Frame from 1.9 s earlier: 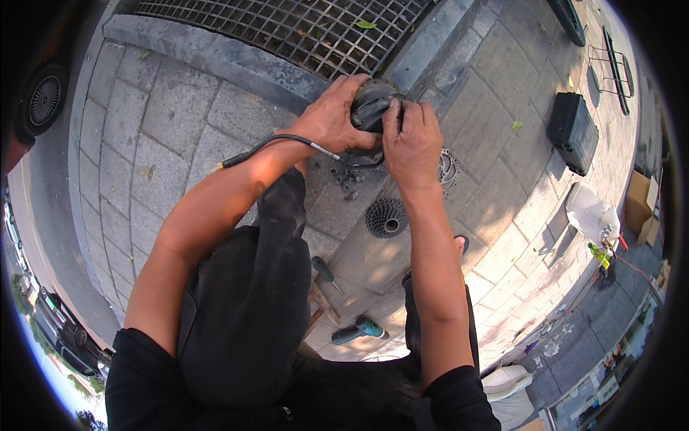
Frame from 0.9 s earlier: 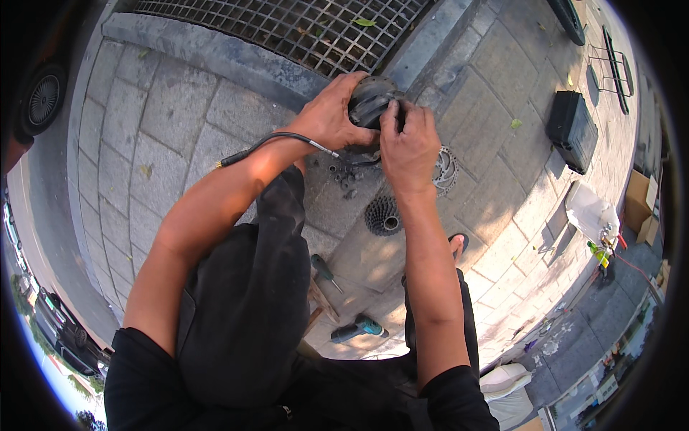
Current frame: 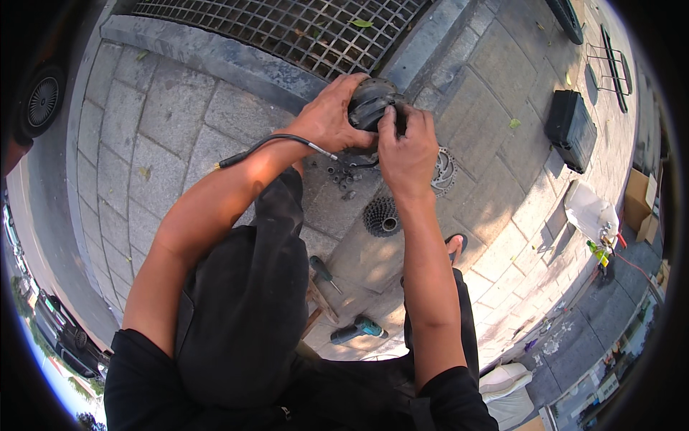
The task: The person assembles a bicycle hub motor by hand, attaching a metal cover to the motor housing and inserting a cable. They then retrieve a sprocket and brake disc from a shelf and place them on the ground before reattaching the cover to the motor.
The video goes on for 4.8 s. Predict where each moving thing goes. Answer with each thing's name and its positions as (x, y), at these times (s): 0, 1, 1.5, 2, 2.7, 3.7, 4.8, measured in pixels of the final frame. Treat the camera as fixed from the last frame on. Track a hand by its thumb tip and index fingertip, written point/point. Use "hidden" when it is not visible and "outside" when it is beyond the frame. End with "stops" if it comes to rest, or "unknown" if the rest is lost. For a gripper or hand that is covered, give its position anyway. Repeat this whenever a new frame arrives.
left hand: (374, 139)/(364, 76) (374, 139)/(365, 75) (371, 138)/(362, 74) (373, 135)/(365, 76) (359, 129)/(356, 74) (366, 147)/(359, 86) (364, 140)/(350, 79)

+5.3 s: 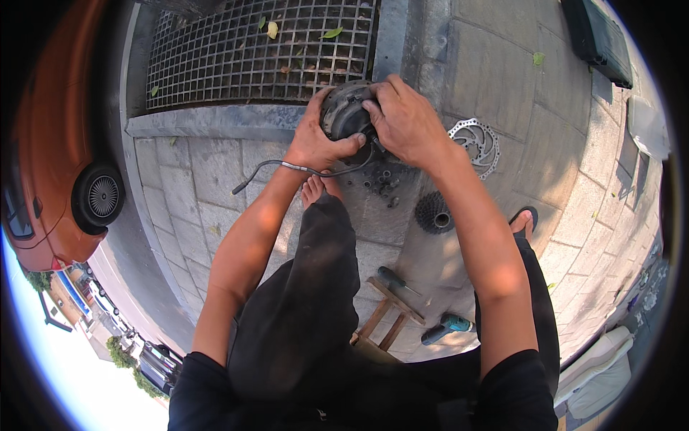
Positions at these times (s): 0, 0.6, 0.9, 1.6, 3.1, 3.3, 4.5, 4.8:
black round hub motor with cable: (351, 115) (353, 113) (354, 114) (360, 115) (388, 119) stops
left hand: (363, 140)/(332, 90) (360, 131)/(329, 86) (361, 132)/(330, 86) (375, 140)/(340, 90) (398, 140)/(364, 89) stops
right hand: (371, 105)/(377, 97) (369, 93)/(376, 87) (368, 89)/(374, 83) (375, 99)/(387, 93) (406, 111)/(412, 101) (404, 110)/(410, 100) stops

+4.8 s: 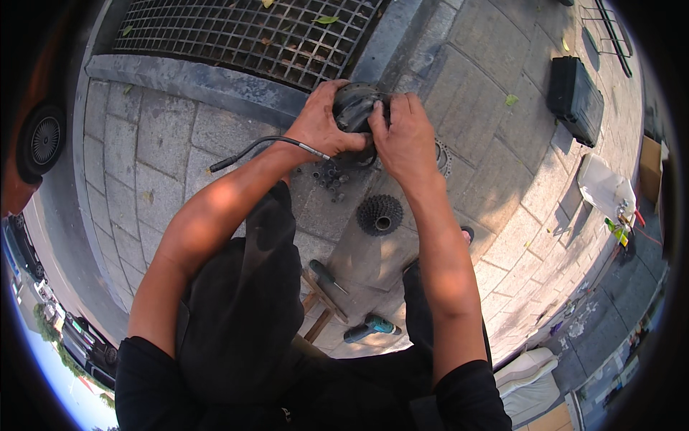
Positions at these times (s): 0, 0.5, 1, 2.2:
black round hub motor with cable: (360, 115) (354, 113) (338, 101) (342, 98)
left hand: (362, 138)/(344, 81) (353, 123)/(340, 77) (337, 88)/(319, 69) (347, 96)/(329, 68)
right hand: (379, 107)/(389, 104) (386, 108)/(388, 95) (359, 116)/(364, 118) (343, 165)/(349, 162)

